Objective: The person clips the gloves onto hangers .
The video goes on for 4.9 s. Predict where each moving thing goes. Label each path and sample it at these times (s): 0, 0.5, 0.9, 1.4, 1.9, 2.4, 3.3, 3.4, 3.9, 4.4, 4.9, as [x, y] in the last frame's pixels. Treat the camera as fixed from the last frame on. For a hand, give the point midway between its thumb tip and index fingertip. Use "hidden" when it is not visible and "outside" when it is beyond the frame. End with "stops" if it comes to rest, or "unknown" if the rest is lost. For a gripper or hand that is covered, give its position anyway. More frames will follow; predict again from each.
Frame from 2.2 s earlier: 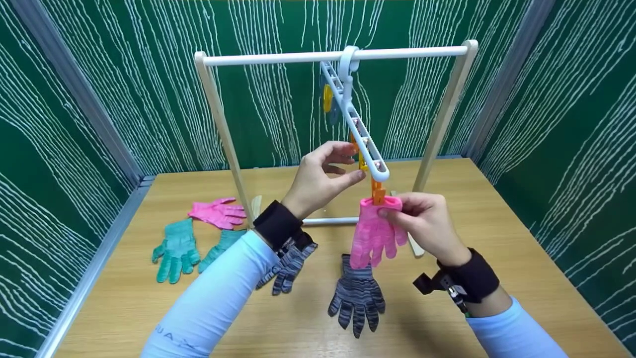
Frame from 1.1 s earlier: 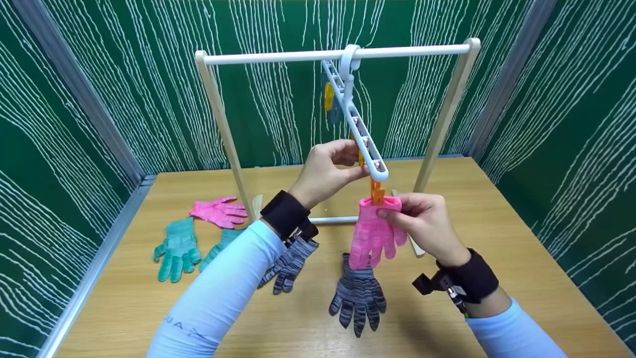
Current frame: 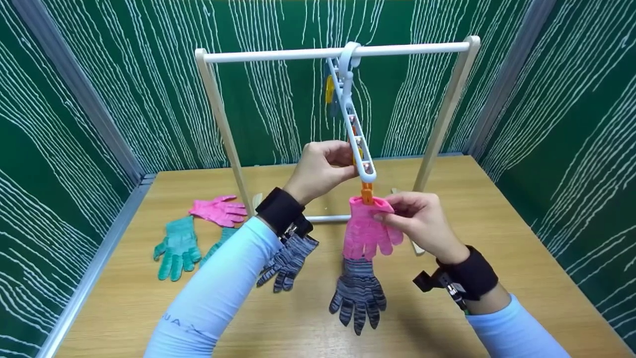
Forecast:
pink glove: [370, 228] [353, 223] [342, 222] stops
left hand: [376, 159] [370, 160] [365, 159] stops
right hand: [390, 209] [391, 208] [390, 209] [389, 212] [383, 222] [376, 234] [377, 252] [376, 253] [375, 259] stops

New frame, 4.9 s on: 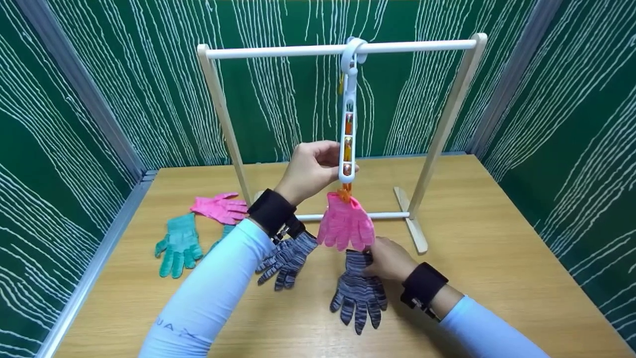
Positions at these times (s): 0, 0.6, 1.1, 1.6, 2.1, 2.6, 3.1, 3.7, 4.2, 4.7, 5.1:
grey striped glove: [359, 290] [359, 290] [359, 291] [362, 291] [362, 284] [362, 281] [362, 276] [364, 268] [367, 261] [370, 254] [373, 246]
right hand: [371, 256] [371, 258] [373, 261] [376, 264] [379, 261] [379, 254] [382, 252] [380, 242] [384, 235] [387, 228] [388, 222]

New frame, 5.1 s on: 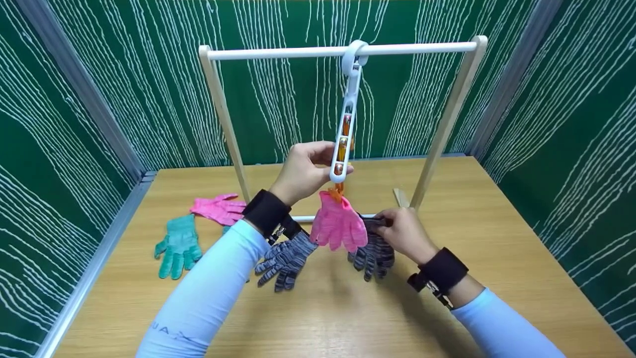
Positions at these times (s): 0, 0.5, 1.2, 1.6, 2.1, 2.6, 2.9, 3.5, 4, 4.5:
grey striped glove: [373, 248] [374, 240] [375, 230] [375, 223] [371, 216] [369, 212] [367, 210] [367, 206] stops
left hand: [362, 161] [362, 160] [360, 154] [358, 153] [354, 151] [356, 150] stops
right hand: [387, 223] [388, 217] [389, 208] [386, 202] [385, 196] [381, 191] [377, 189] [372, 185] [369, 182] [370, 187]

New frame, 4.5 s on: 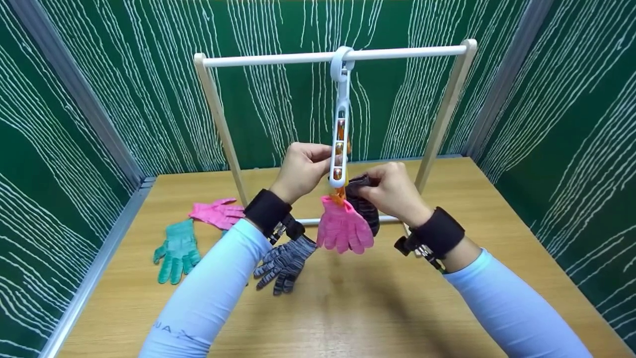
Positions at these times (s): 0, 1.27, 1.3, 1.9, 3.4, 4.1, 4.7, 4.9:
right hand: [367, 188] [364, 187] [364, 187] [365, 189] [373, 185] [376, 164] [371, 145] [371, 141]

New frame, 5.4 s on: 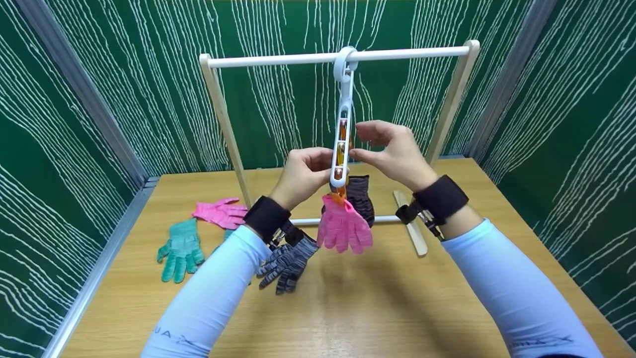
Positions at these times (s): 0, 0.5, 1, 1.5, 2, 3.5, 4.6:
left hand: [357, 162] [357, 163] [358, 162] [357, 166] [342, 176] [312, 232] [314, 245]

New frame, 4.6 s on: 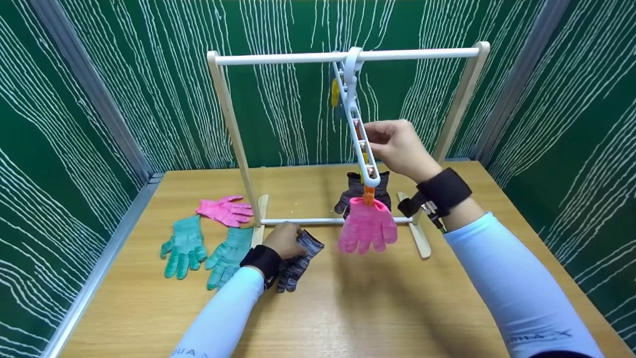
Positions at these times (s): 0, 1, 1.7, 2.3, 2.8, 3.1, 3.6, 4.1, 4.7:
grey striped glove: [298, 260] [298, 260] [299, 261] [299, 256] [300, 246] [305, 236] [314, 222] [324, 201] [338, 191]
left hand: [317, 245] [319, 245] [318, 246] [318, 237] [320, 222] [322, 215] [330, 201] [338, 184] [350, 174]

